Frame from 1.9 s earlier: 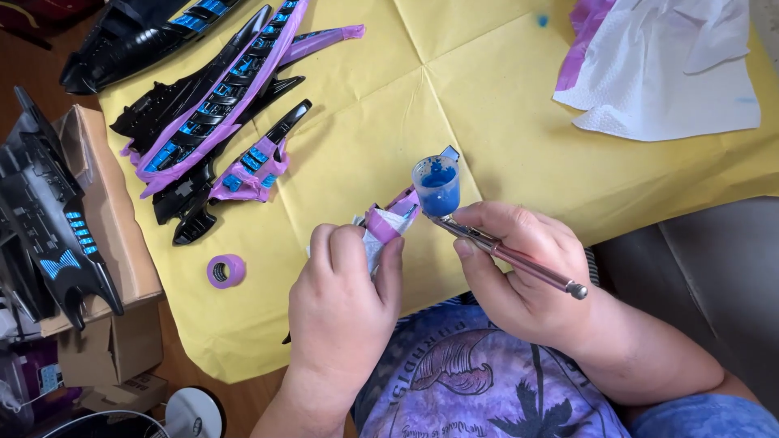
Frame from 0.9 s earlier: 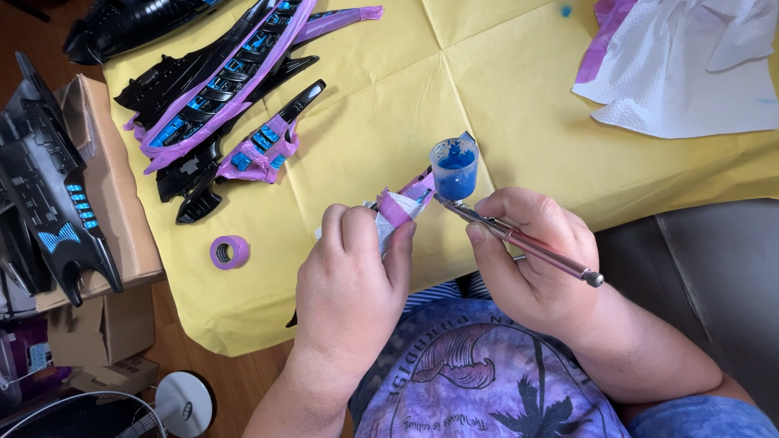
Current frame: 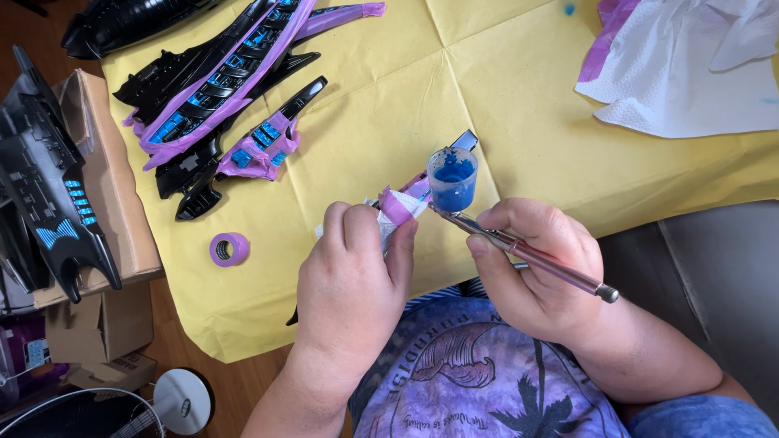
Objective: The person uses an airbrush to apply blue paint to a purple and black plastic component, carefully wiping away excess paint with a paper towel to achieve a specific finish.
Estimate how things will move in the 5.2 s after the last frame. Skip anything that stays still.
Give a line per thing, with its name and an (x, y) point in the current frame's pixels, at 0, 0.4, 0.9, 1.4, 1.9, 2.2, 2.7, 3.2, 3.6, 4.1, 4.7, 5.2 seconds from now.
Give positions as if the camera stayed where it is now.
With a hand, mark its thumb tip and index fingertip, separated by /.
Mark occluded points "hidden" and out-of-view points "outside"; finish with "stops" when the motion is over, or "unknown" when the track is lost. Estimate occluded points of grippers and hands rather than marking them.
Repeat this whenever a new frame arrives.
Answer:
airbrush with blue paint cup: (509, 243) (514, 237) (517, 239) (514, 242) (491, 203) (469, 194) (463, 197) (463, 198) (468, 200) (466, 203) (469, 204) (521, 194)
black model cockpit shell with purple masking: (382, 224) (381, 223) (382, 223) (381, 223) (377, 205) (376, 201) (377, 200) (377, 201) (376, 200) (376, 200) (376, 200) (366, 214)
white paper towel sheet: (388, 223) (388, 222) (388, 221) (387, 222) (391, 209) (391, 204) (395, 203) (395, 203) (394, 203) (394, 202) (394, 203) (358, 242)
left hand: (409, 222)/(370, 239) (409, 224)/(370, 239) (409, 224)/(369, 239) (407, 223)/(368, 238) (379, 191)/(344, 207) (382, 187)/(347, 203) (388, 185)/(351, 200) (387, 187)/(351, 199) (388, 186)/(351, 198) (385, 187)/(350, 199) (385, 187)/(349, 201) (353, 183)/(323, 214)
right hand: (478, 238)/(493, 217) (482, 231)/(499, 212) (484, 233)/(499, 215) (480, 235)/(495, 217) (464, 196)/(466, 172) (446, 187)/(447, 165) (440, 190)/(450, 175) (440, 191)/(453, 176) (439, 194)/(456, 173) (438, 197)/(454, 177) (441, 198)/(458, 178) (495, 188)/(515, 164)

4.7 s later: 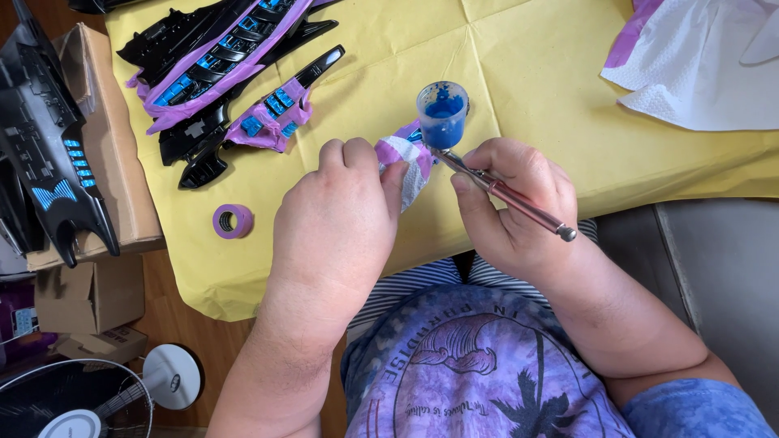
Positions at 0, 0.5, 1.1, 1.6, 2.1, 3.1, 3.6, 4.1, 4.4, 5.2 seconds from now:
airbrush with blue paint cup: (491, 185) (544, 178) (590, 148) (598, 143) (604, 140) (619, 135) stops
black model cockpit shell with purple masking: (392, 178) (381, 191) (374, 203) (384, 206) (387, 190) (396, 175) (374, 212) (349, 176) (349, 156) (368, 164)
white paper towel sheet: (410, 181) (371, 220) (358, 234) (364, 231) (362, 205) (384, 178) (365, 215) (354, 189) (355, 169) (363, 162)
left hand: (402, 165)/(364, 177) (370, 158)/(336, 189) (351, 162)/(334, 197) (369, 164)/(352, 194) (396, 141)/(387, 165) (383, 228)/(365, 136) (291, 179)/(367, 150) (303, 155)/(367, 131) (307, 128)/(368, 104) (298, 152)/(373, 101)
right hand: (462, 178)/(481, 158) (517, 171)/(541, 146) (568, 142)/(581, 125) (578, 139)/(592, 120) (587, 135)/(601, 116) (598, 127)/(616, 104) (609, 128)/(624, 108) (607, 128)/(620, 109) (608, 129)/(621, 109) (601, 130)/(615, 109)

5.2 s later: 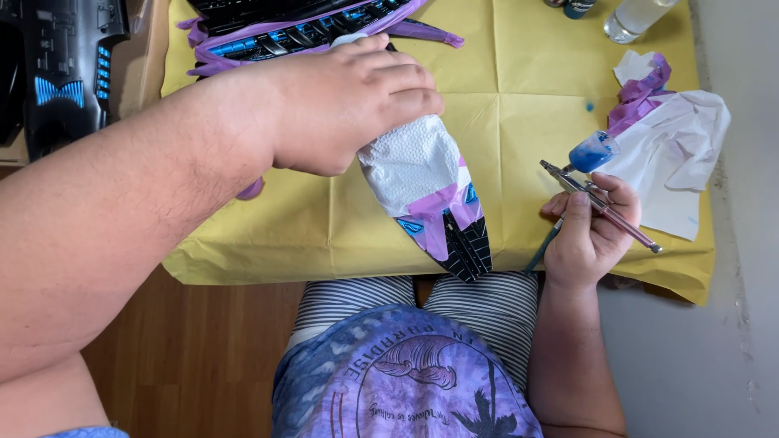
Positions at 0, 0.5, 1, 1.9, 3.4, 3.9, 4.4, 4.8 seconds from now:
airbrush with blue paint cup: (593, 198) (591, 199) (584, 201) (604, 214) hidden hidden hidden hidden
black model cockpit shell with purple masking: (411, 161) (420, 174) (411, 183) (422, 168) (410, 169) (411, 165) (405, 174) (409, 180)
white paper towel sheet: (408, 158) (416, 178) (403, 183) (410, 168) (401, 170) (400, 167) (397, 174) (390, 182)
left hand: (355, 131)/(436, 112) (347, 163)/(445, 123) (376, 224)/(387, 142) (398, 209)/(376, 142) (388, 203)/(370, 148) (388, 200)/(370, 148) (390, 217)/(365, 143) (332, 218)/(342, 178)
right hand: (583, 195)/(597, 182) (582, 194)/(594, 183) (563, 194)/(562, 188) (587, 216)/(581, 210) unknown

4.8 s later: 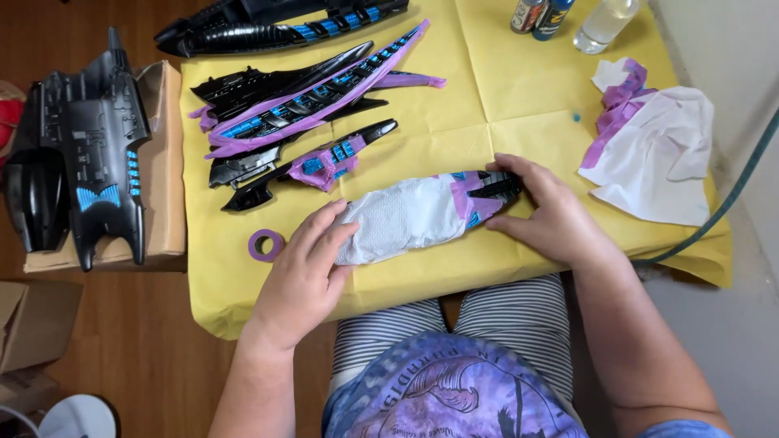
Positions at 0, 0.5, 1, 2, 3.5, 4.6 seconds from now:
black model cockpit shell with purple masking: (416, 215) (421, 218) (422, 219) (432, 214) (424, 240) (411, 257)
white paper towel sheet: (399, 220) (406, 226) (406, 224) (459, 245) (518, 174) (517, 181)
strip of purple masking tape: hidden hidden hidden hidden (463, 249) (453, 264)
left hand: (352, 263)/(355, 226) (355, 257)/(356, 259) (341, 221)/(349, 220) (416, 259)/(387, 201) (406, 280)/(382, 221) (389, 294)/(371, 233)
right hand: (487, 228)/(498, 157) (486, 227)/(494, 166) (470, 247)/(483, 186) (508, 251)/(510, 255) (546, 121)/(560, 140) (549, 122)/(561, 138)

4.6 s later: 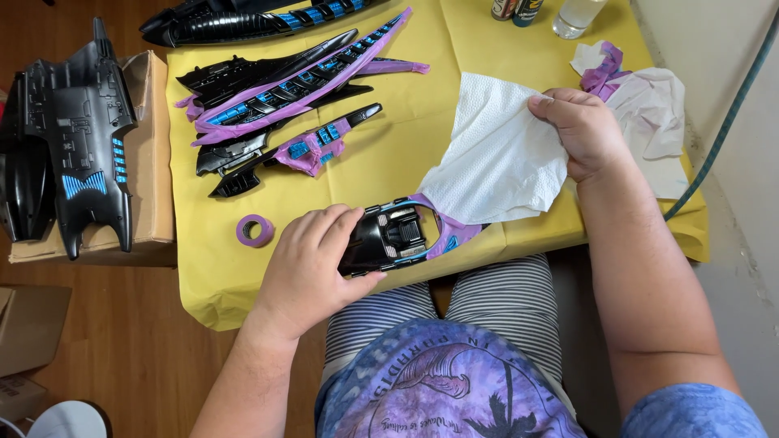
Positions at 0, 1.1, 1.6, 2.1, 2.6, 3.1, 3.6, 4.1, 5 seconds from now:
black model cockpit shell with purple masking: (399, 235) (379, 199) (401, 190) (406, 189) (408, 188) (416, 189) (438, 202) (431, 198) (426, 197)
white paper towel sheet: (499, 156) (564, 72) (612, 88) stops
strip of purple masking tape: (441, 241) (409, 207) (434, 183) (441, 180) (441, 179) (451, 180) (472, 204) (470, 197) (471, 194)
left hand: (378, 272)/(359, 212) (368, 250)/(332, 198) (385, 236)/(360, 192) (395, 227)/(366, 211) (399, 226)/(366, 208) (407, 232)/(372, 192) (419, 252)/(389, 187) (416, 238)/(376, 184) (403, 221)/(387, 187)
right hand: (532, 102)/(543, 117) (627, 39)/(629, 61) (689, 59)/outside (535, 167)/(543, 138) (491, 208)/(489, 189) (496, 209)/(495, 190) (495, 222)/(487, 195) (492, 222)/(493, 184) (486, 192)/(490, 186)

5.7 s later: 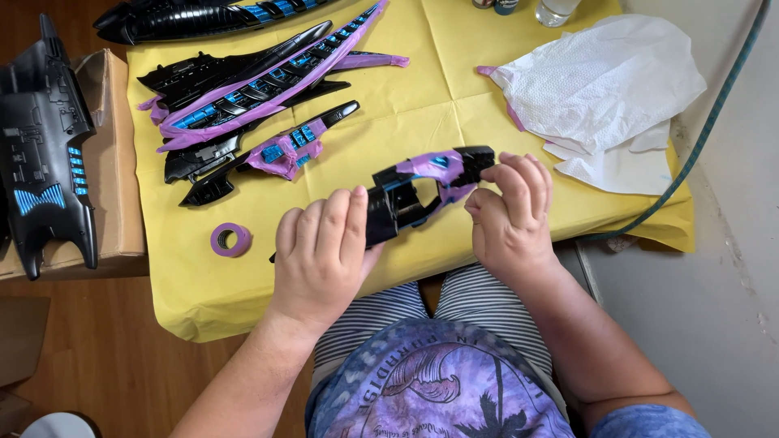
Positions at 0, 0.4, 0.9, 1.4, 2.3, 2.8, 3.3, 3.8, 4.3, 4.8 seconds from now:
strip of purple masking tape: (448, 191) (450, 193) (448, 200) (448, 203) (451, 208) (451, 208) (451, 213) (448, 225) (443, 263) (431, 222)
right hand: (467, 199)/(477, 207) (466, 188)/(467, 183) (468, 192)/(475, 197) (467, 198)/(473, 206) (467, 209)/(472, 216) (468, 213)/(473, 221) (466, 221)/(469, 227) (461, 233)/(465, 241) (455, 266)/(454, 268) (437, 221)/(438, 230)

